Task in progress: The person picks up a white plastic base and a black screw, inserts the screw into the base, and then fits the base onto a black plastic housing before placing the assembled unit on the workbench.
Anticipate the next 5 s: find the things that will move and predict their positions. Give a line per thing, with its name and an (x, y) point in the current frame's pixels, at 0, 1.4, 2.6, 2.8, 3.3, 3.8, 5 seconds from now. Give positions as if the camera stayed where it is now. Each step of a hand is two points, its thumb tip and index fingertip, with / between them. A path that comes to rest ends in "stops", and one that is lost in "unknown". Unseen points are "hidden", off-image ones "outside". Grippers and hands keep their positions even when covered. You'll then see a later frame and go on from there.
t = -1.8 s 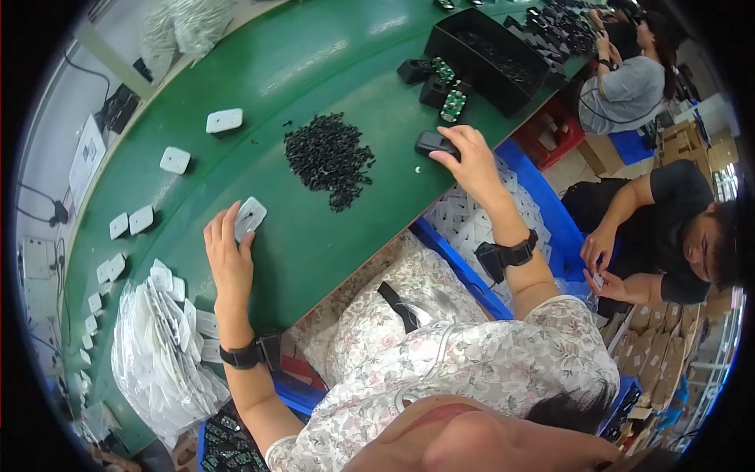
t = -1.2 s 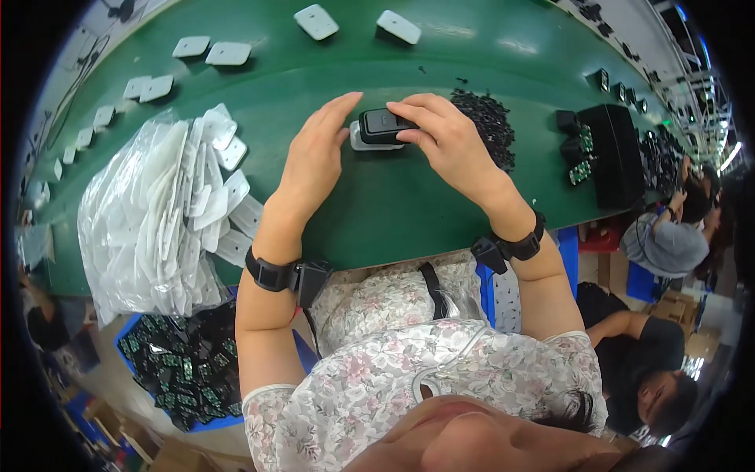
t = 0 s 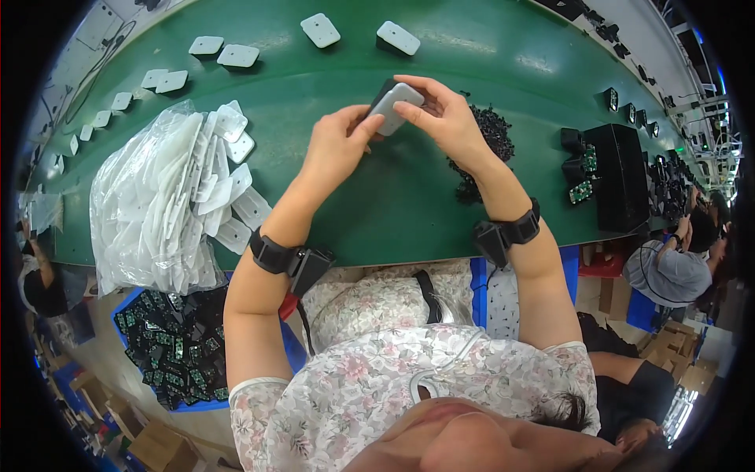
white plastic base: (396, 107) (446, 41) stops
black plastic housing: (383, 94) (444, 51) stops
white plastic base: hidden (249, 120) (424, 140) (427, 149) (419, 123) (427, 121) (365, 136)
small black screw: hidden hidden (424, 124) (425, 132) (422, 131) (420, 131) (363, 134)
left hand: (380, 118)/(375, 112) (251, 122)/(244, 93) (415, 132)/(418, 124) (418, 136)/(420, 132) (412, 130)/(407, 102) (419, 132)/(418, 126) (358, 103)/(358, 100)
right hand: (398, 106)/(395, 80) (470, 85)/(474, 78) (438, 130)/(438, 123) (441, 132)/(441, 123) (434, 137)/(439, 136) (427, 132)/(431, 131) (555, 130)/(570, 135)

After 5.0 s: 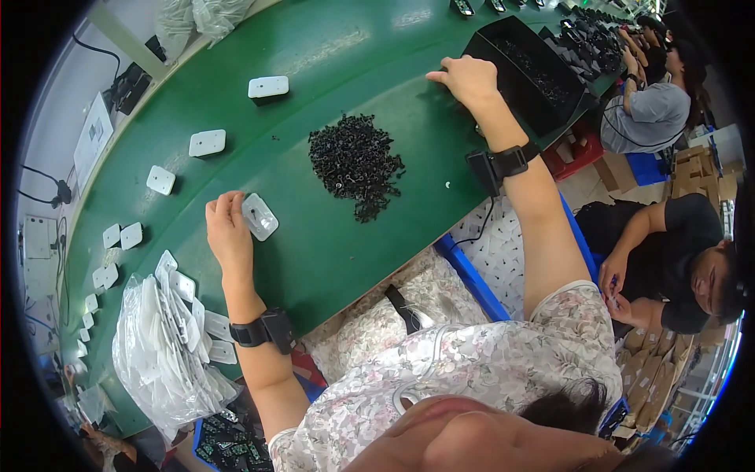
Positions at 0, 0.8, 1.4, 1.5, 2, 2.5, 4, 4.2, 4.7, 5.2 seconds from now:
white plastic base: (258, 217) (271, 210) hidden hidden hidden (272, 179) (298, 254) (294, 260) (291, 248) (295, 244)
black plastic housing: hidden (303, 145) (257, 221) (257, 220) (265, 215) (249, 180) (301, 235) (287, 246) (265, 199) (272, 198)
small black screw: (256, 217) (274, 209) hidden hidden hidden hidden hidden hidden (294, 245) (293, 243)
left hand: (233, 197)/(234, 193) (270, 222)/(250, 189) (255, 239)/(257, 205) (258, 241)/(258, 205) (271, 233)/(259, 199) (263, 196)/(271, 186) (294, 255)/(273, 222) (303, 274)/(258, 241) (290, 264)/(264, 239) (291, 257)/(272, 230)
right hand: (423, 78)/(444, 70) (335, 139)/(318, 118) (290, 208)/(269, 203) (292, 207)/(270, 203) (295, 199)/(270, 199) (271, 185)/(255, 160) (298, 241)/(277, 215) (309, 243)/(285, 229) (280, 193)/(262, 169) (306, 231)/(299, 227)

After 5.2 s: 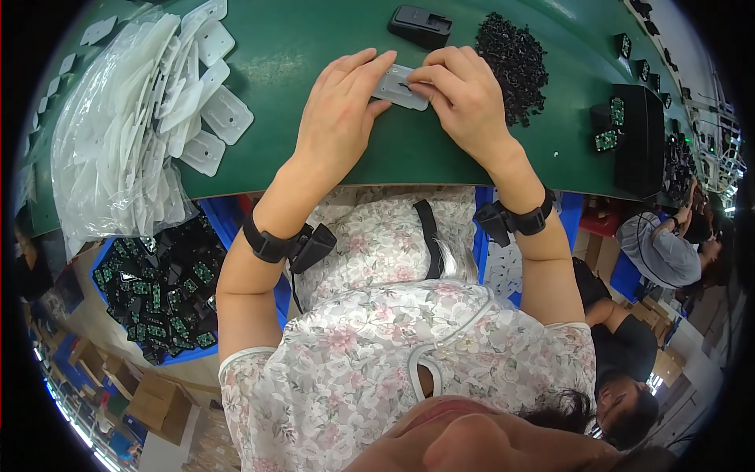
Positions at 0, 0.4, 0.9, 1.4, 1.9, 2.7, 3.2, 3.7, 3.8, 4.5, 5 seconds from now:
white plastic base: (400, 87) (400, 88) (397, 84) (395, 90) (394, 88) (364, 95) (387, 69) (412, 41) (414, 39) outside outside
black plastic housing: (420, 26) (420, 26) (420, 26) (420, 26) (420, 26) (401, 87) (395, 87) (403, 21) (408, 16) outside outside
small black screw: (405, 84) (405, 86) (400, 105) (401, 86) (401, 84) hidden hidden hidden hidden hidden hidden
left hand: (376, 96)/(393, 54) (381, 97)/(393, 60) (395, 90)/(391, 101) (376, 93)/(379, 69) (375, 96)/(380, 74) (344, 97)/(376, 60) (337, 114)/(380, 79) (380, 47)/(373, 23) (382, 36)/(373, 19) (413, 15)/(406, 6) (256, 23)/(255, 5)
right hand: (419, 84)/(419, 75) (417, 88)/(417, 80) (414, 105)/(413, 100) (415, 87)/(420, 83) (414, 89)/(416, 81) (422, 95)/(414, 62) (410, 102)/(400, 72) (422, 36)/(408, 15) (429, 40)/(418, 13) outside outside

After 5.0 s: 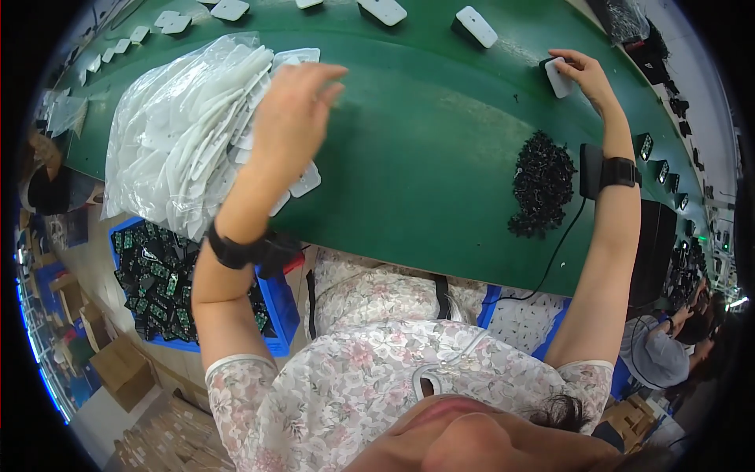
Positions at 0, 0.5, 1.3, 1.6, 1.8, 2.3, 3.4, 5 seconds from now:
white plastic base: hidden (302, 64) (484, 141) (503, 124) (507, 124) hidden (498, 129) (406, 116)
small black screw: hidden hidden hidden (502, 124) hidden hidden (488, 136) (408, 113)
left hand: (339, 91)/(341, 73) (296, 64)/(307, 41) (476, 125)/(484, 122) (494, 130)/(507, 120) (497, 139)/(500, 132) (503, 147)/(516, 134) (484, 141)/(485, 138) (420, 115)/(399, 85)
right hand: (554, 61)/(550, 54) (570, 58)/(573, 53) (544, 152)/(550, 149) (519, 133)/(515, 131) (509, 135)/(505, 136) (518, 139)/(514, 139) (496, 144)/(502, 148) (589, 203)/(606, 208)

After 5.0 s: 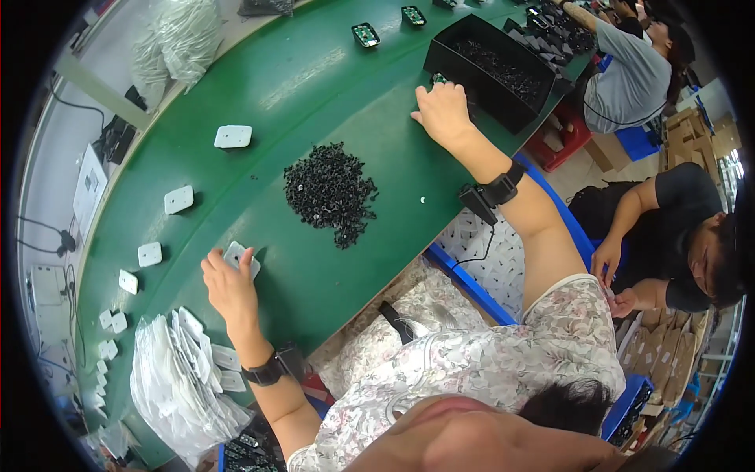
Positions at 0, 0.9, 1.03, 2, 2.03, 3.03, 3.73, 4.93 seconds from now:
white plastic base: (241, 260) (265, 260) hidden hidden hidden (265, 132) (297, 293) hidden
black plastic housing: hidden (244, 276) (249, 276) (253, 272) (253, 273) hidden (281, 288) (282, 284)
left hand: (244, 250)/(218, 251) (258, 270)/(236, 244) (255, 277)/(244, 247) (257, 285)/(252, 248) (255, 283)/(250, 248) (217, 288)/(205, 277) (281, 291)/(269, 269) (300, 295)/(251, 273)
right hand: (411, 117)/(426, 99) (277, 237)/(250, 231) (277, 241)/(251, 238) (282, 234)/(254, 239) (281, 234)/(252, 240) (257, 134)/(251, 114) (284, 275)/(267, 251) (305, 271)/(279, 265)

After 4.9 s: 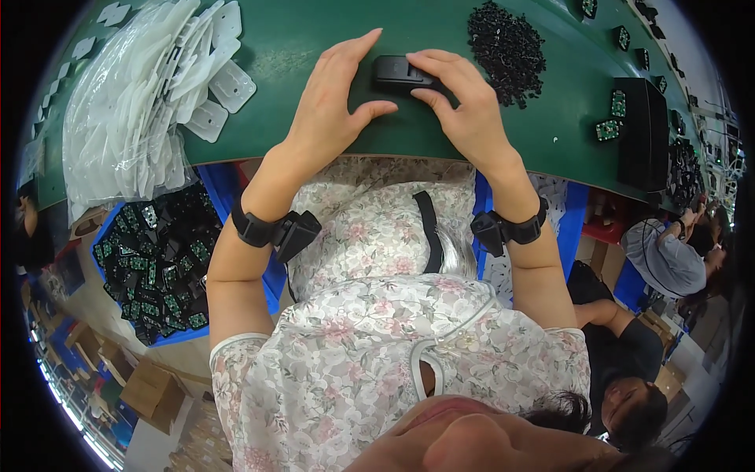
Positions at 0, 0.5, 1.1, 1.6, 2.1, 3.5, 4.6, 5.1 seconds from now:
white plastic base: hidden (396, 95) (366, 73) (361, 80) (358, 80) (361, 81) (379, 93) (376, 88)
small black screw: hidden hidden (374, 73) (369, 78) (367, 74) (364, 76) (384, 88) (384, 88)
black plastic housing: (403, 72) (402, 73) (419, 36) (425, 35) stops
black plastic housing: (587, 7) (587, 7) (587, 7) (587, 7) (587, 7) (587, 7) (579, 0) (455, 129)
left hand: (388, 104)/(381, 34) (393, 94)/(387, 42) (375, 87)/(364, 45) (350, 98)/(345, 55) (341, 80)/(336, 61) (348, 92)/(346, 66) (357, 112)/(361, 76) (357, 99)/(359, 67)
right hand: (424, 88)/(417, 56) (417, 89)/(416, 53) (430, 52)/(437, 22) (390, 81)/(389, 71) (380, 78)/(382, 71) (384, 77)/(378, 72) outside (448, 144)/(448, 108)

